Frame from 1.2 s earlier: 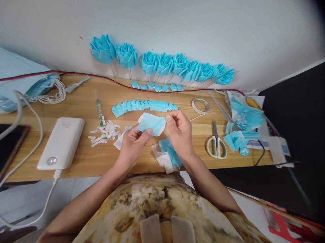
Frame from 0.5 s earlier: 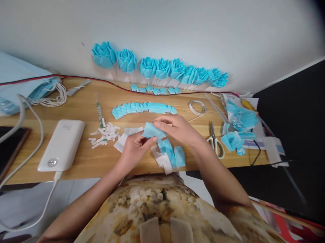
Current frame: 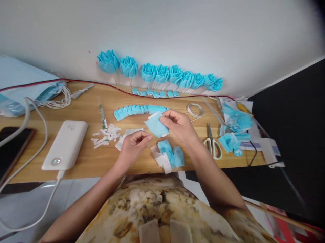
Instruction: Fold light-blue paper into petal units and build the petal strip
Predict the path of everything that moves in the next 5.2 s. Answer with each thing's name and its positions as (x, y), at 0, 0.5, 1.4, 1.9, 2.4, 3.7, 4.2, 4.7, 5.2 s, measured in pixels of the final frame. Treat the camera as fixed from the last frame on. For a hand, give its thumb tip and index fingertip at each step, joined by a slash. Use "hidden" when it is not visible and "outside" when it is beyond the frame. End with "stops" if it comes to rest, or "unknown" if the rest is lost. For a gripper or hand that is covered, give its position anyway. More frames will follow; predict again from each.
light-blue and white paper piece: (157, 125) (158, 125) (159, 117) (160, 115) (160, 117) (163, 123) (155, 127) (154, 133) (154, 133)
left hand: (152, 136)/(149, 142) (146, 125)/(146, 128) (157, 112)/(156, 102) (157, 115)/(153, 105) (149, 107)/(147, 103) (160, 118)/(161, 111) (156, 121)/(153, 125) (153, 120)/(158, 117) (155, 123)/(163, 116)
right hand: (159, 118)/(162, 123) (162, 120)/(162, 114) (168, 109)/(167, 97) (166, 111)/(167, 112) (166, 110)/(167, 112) (170, 121)/(168, 119) (188, 113)/(184, 109) (206, 116)/(201, 112) (196, 114)/(195, 115)

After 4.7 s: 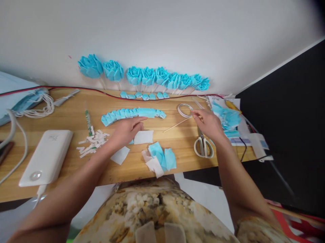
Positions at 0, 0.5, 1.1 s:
large thin white tape ring: (185, 110) (185, 110) (165, 122)
left hand: (142, 123)/(147, 119) (144, 126)/(152, 118) (149, 126)/(158, 118)
right hand: (195, 116)/(190, 112) (187, 114)/(186, 116) (177, 113)/(173, 119)

